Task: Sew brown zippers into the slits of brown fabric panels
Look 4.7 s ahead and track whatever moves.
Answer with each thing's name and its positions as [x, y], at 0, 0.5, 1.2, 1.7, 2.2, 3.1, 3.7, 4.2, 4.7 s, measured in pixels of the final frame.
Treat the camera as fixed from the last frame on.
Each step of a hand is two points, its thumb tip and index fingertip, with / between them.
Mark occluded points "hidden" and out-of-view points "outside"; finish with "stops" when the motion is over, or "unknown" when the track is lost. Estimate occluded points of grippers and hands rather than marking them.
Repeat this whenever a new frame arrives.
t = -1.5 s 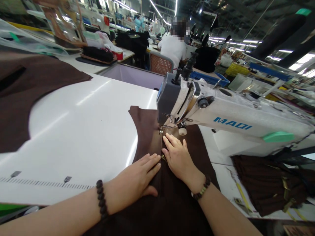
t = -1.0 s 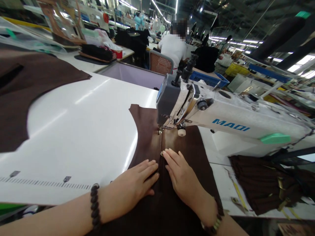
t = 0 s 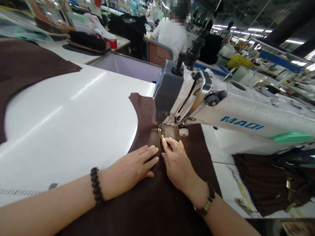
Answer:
brown fabric panel with zipper: [162, 164] [161, 156] [161, 149] [163, 147] [162, 138] [161, 134] [161, 136] [163, 148] [163, 161]
left hand: [154, 174]/[159, 160] [156, 158]/[158, 148] [155, 164]/[159, 153] [156, 163]/[160, 152] [156, 150]/[161, 141] [157, 143]/[161, 136] [157, 143]/[160, 136] unknown
right hand: [165, 154]/[162, 140] [164, 140]/[162, 130] [166, 150]/[161, 137] [166, 147]/[162, 135] [166, 136]/[161, 132] [166, 131]/[163, 135] [167, 132]/[163, 135] [169, 165]/[172, 150] [167, 144]/[166, 132]

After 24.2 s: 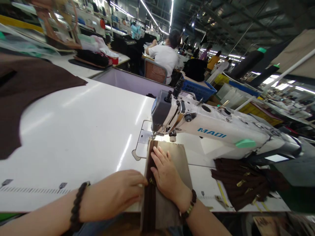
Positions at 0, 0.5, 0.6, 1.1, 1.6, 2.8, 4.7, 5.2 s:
brown zipper: [151, 184] [152, 180] [151, 180] [155, 180] [154, 176] [156, 176] [154, 172] [154, 166]
beige pocket lining piece: [168, 184] [170, 181] [169, 181] [172, 181] [172, 177] [172, 177] [173, 168] [172, 160]
brown fabric panel with open slit: [22, 85] [22, 85] [22, 85] [22, 85] [22, 85] [22, 85] [22, 85] outside
left hand: [146, 183]/[144, 189] [148, 156]/[152, 152] [148, 158]/[152, 152] [152, 160]/[156, 152] [152, 159]/[155, 147] [150, 212]/[156, 206] [117, 172]/[121, 173] [24, 128]/[0, 130]
right hand: [155, 167]/[151, 154] [155, 168]/[151, 151] [155, 168]/[150, 152] [159, 168]/[154, 153] [158, 163]/[153, 149] [157, 162]/[154, 149] [157, 159]/[153, 147] unknown

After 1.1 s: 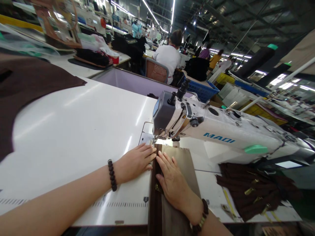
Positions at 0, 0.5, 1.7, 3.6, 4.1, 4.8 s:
brown zipper: [157, 187] [156, 183] [157, 184] [156, 179] [156, 171] [156, 163]
beige pocket lining piece: [175, 189] [175, 185] [176, 185] [176, 174] [175, 165] [174, 157]
brown fabric panel with open slit: [22, 84] [22, 84] [22, 84] [22, 84] outside outside
left hand: [153, 166]/[157, 157] [153, 165]/[157, 151] [152, 228]/[158, 219] [116, 182]/[120, 182] [16, 132]/outside outside
right hand: [161, 175]/[155, 157] [160, 169]/[155, 153] [159, 167]/[155, 153] [159, 164]/[155, 151] unknown

